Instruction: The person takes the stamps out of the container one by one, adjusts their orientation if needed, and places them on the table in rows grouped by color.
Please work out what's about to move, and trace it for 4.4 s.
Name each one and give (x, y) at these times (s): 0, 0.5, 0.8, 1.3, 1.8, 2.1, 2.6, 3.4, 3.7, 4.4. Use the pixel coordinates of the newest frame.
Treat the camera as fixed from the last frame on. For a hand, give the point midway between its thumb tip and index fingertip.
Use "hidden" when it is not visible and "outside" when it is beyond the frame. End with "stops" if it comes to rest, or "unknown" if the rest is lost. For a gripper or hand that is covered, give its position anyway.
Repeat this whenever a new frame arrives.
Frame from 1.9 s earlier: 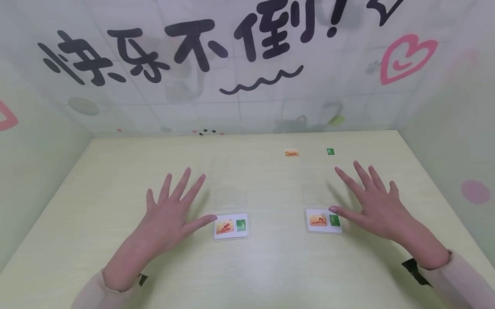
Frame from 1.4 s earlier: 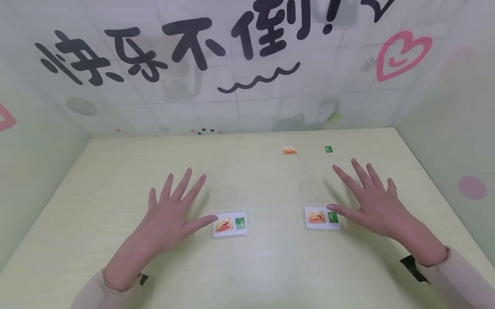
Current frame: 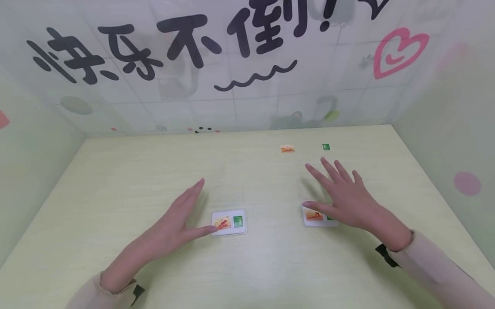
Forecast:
left hand: (203, 202) (206, 207) (206, 210) (206, 213) (206, 217) (206, 219) (207, 222) stops

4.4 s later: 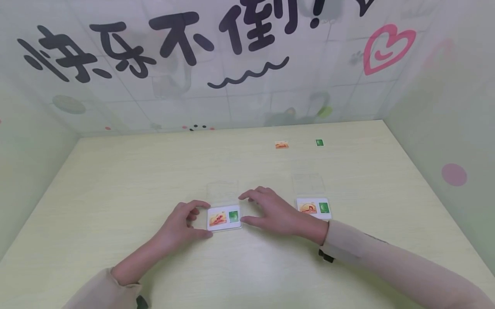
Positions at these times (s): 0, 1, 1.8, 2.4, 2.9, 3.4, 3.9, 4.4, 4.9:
right hand: (234, 210) (226, 212) (219, 216) stops

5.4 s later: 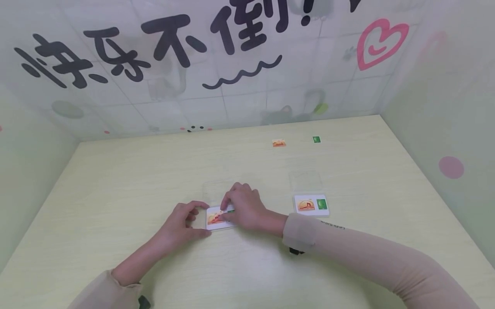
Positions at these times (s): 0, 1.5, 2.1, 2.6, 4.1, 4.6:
orange illustrated stamp: (216, 218) (216, 219) (215, 220) (215, 216) (217, 208) (217, 206)
right hand: (214, 216) (214, 217) (213, 216) (211, 213) (215, 205) (214, 203)

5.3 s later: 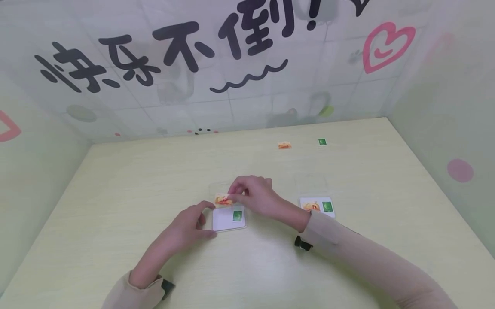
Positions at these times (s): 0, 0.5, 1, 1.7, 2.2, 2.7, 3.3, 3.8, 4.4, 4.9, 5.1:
orange illustrated stamp: (224, 200) (226, 193) (230, 186) (230, 179) (236, 175) (241, 173) (245, 165) (247, 158) (253, 151) (258, 147) (259, 145)
right hand: (222, 197) (224, 191) (228, 184) (231, 178) (234, 172) (237, 166) (241, 157) (244, 152) (250, 146) (255, 142) (257, 142)

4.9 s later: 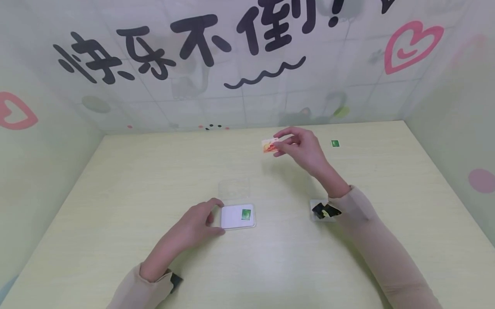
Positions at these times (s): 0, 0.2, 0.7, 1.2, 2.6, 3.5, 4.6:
orange illustrated stamp: (271, 146) (272, 144) (276, 141) (278, 141) stops
right hand: (268, 141) (270, 140) (274, 138) stops

